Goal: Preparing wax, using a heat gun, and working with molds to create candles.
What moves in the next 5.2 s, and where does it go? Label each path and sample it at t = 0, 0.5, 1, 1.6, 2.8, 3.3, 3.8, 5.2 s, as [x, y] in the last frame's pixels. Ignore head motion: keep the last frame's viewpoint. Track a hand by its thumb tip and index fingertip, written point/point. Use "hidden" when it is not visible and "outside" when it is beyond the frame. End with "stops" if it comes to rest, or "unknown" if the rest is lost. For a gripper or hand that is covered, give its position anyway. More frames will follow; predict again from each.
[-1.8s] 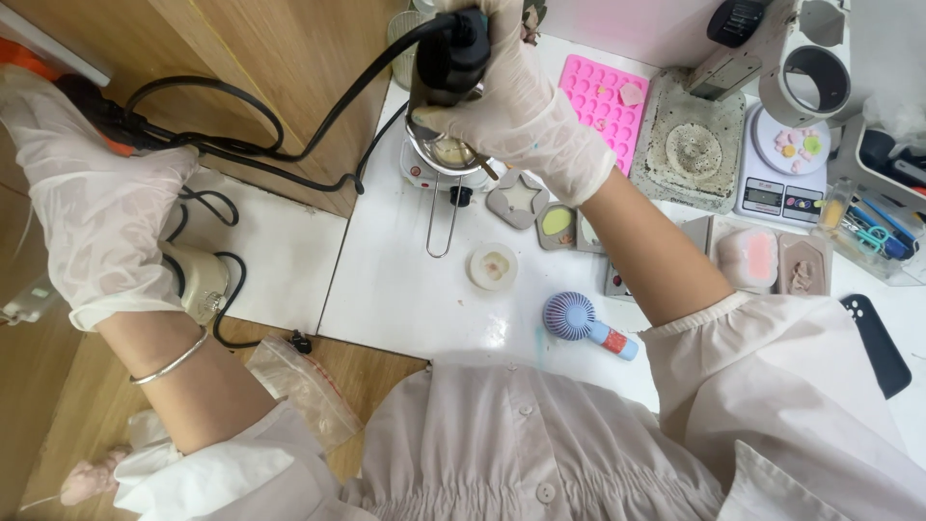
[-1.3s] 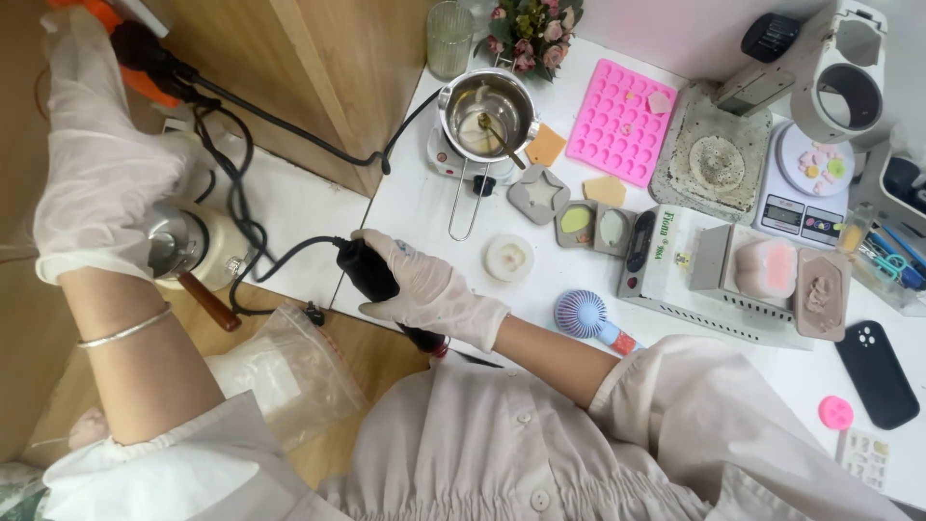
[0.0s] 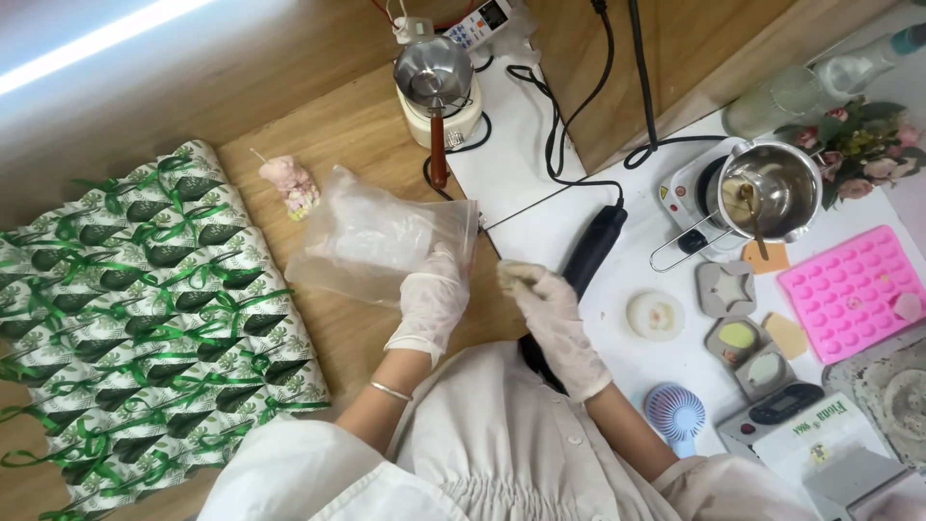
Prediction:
clear zip bag of wax pellets: [383, 243] [445, 305] [477, 307] [541, 307] [577, 348] [577, 355] [539, 319] [486, 252]
left hand: [456, 270]/[439, 253] [525, 355]/[517, 332] [588, 344]/[575, 332] [709, 431]/[716, 376] [517, 288]/[578, 275] [581, 298]/[542, 284] [481, 248]/[477, 256] [416, 223]/[413, 235]
right hand: [515, 281]/[511, 264] [501, 312]/[501, 309] [532, 326]/[543, 322] [523, 306]/[534, 280] [540, 355]/[516, 316] [556, 385]/[518, 307] [574, 324]/[535, 299] [755, 186]/[747, 160]

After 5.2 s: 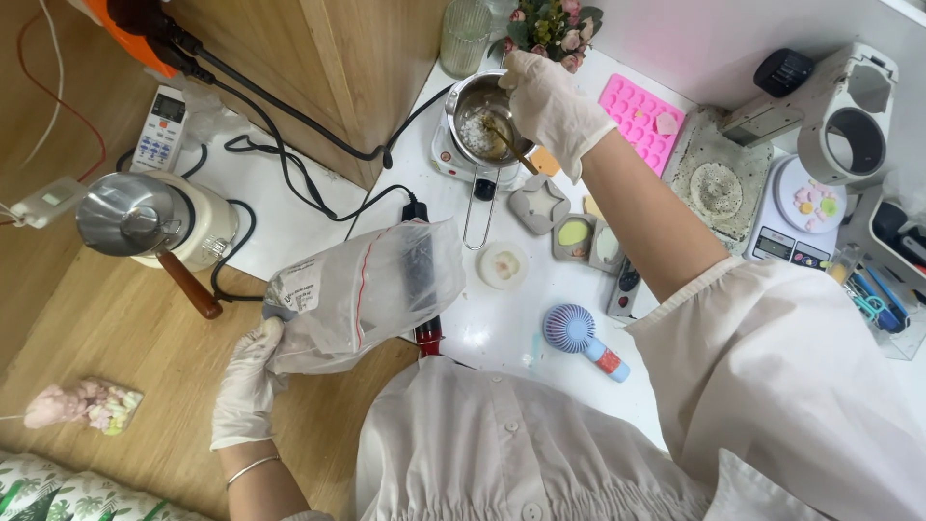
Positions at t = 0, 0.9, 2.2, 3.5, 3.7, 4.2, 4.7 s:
clear zip bag of wax pellets: [362, 294] [358, 323] [144, 432] [269, 316] stops
gold stirring spoon: [508, 143] [508, 143] [508, 143] [535, 57] [545, 55] [541, 49] [542, 75]
left hand: [273, 323]/[280, 335] [255, 309]/[264, 296] outside/[176, 486] [464, 223]/[447, 189] [493, 239]/[462, 194] [511, 224]/[469, 188] [513, 208]/[512, 212]
right hand: [516, 96]/[495, 79] [516, 154]/[489, 121] [506, 193]/[530, 164] [523, 162]/[516, 127] [525, 166]/[521, 133] [533, 164]/[531, 127] [526, 178]/[519, 149]

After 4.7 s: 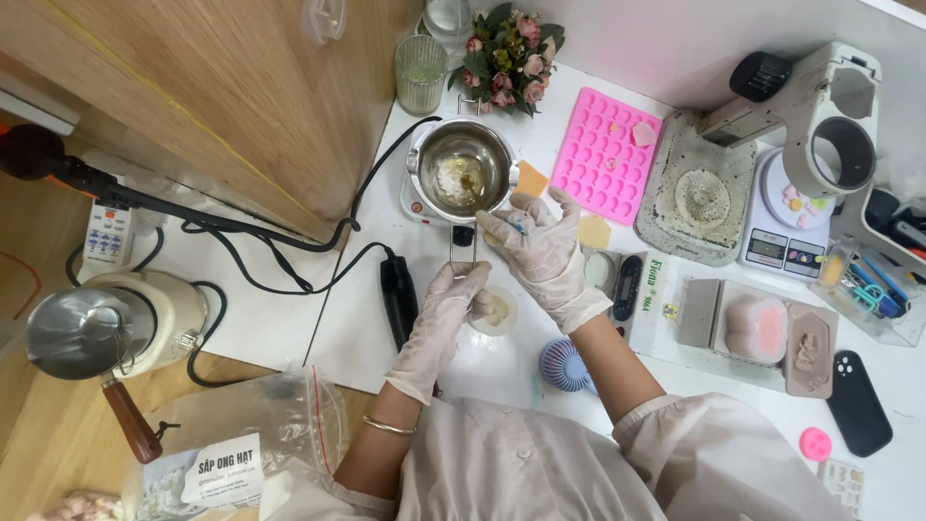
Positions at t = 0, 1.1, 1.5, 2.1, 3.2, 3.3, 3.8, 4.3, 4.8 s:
right hand: [490, 242]/[477, 218] [488, 237]/[469, 211] [493, 236]/[473, 212] [490, 225]/[478, 206] [481, 232]/[466, 212] [478, 228]/[464, 208] [471, 231]/[460, 213] [488, 234]/[473, 201] [483, 231]/[473, 217]

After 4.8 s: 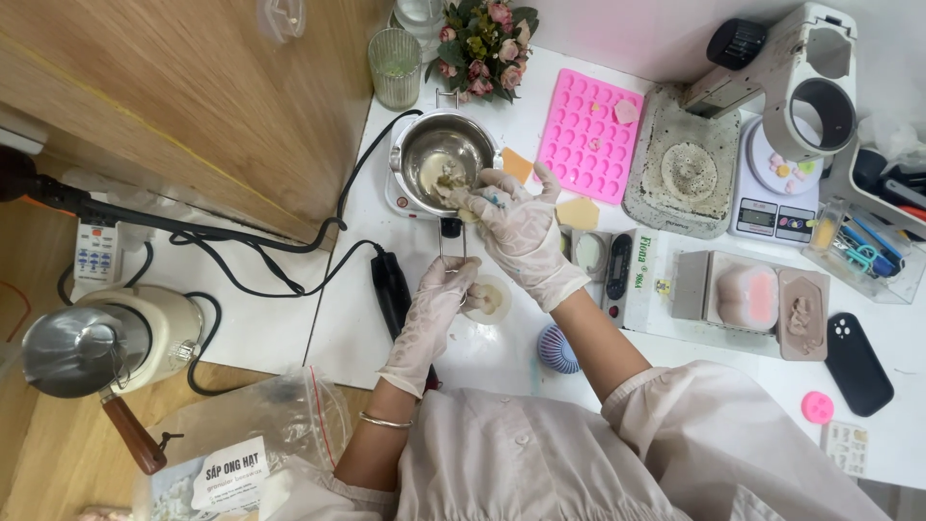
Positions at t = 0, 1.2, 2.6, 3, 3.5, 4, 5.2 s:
gold stirring spoon: [447, 185] [460, 176] [456, 175] [467, 177] [462, 184] [456, 196] [445, 183]
left hand: [472, 267]/[475, 266] [473, 266]/[473, 270] [478, 269]/[479, 275] [476, 269]/[479, 273] [473, 269]/[479, 271] [473, 264]/[474, 266] [423, 252]/[441, 257]
right hand: [474, 217]/[463, 203] [483, 210]/[470, 189] [482, 221]/[463, 196] [491, 222]/[479, 185] [483, 219]/[467, 192] [476, 240]/[467, 206] [629, 398]/[632, 376]

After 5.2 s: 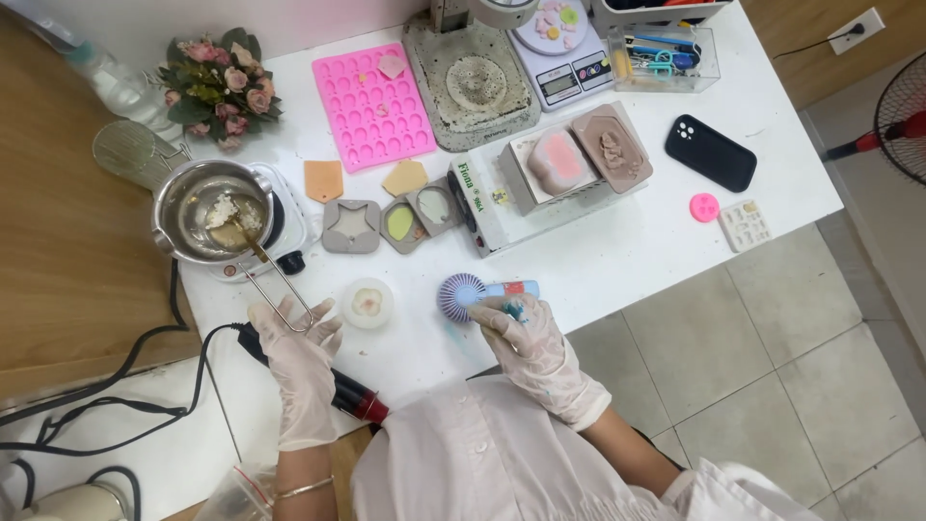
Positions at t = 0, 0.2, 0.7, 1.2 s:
left hand: [254, 308]/[292, 298] [271, 333]/[292, 328] [433, 318]/[425, 310] [508, 291]/[471, 276]
right hand: [488, 326]/[471, 309] [513, 340]/[494, 317] [574, 317]/[558, 299] [628, 285]/[612, 270]

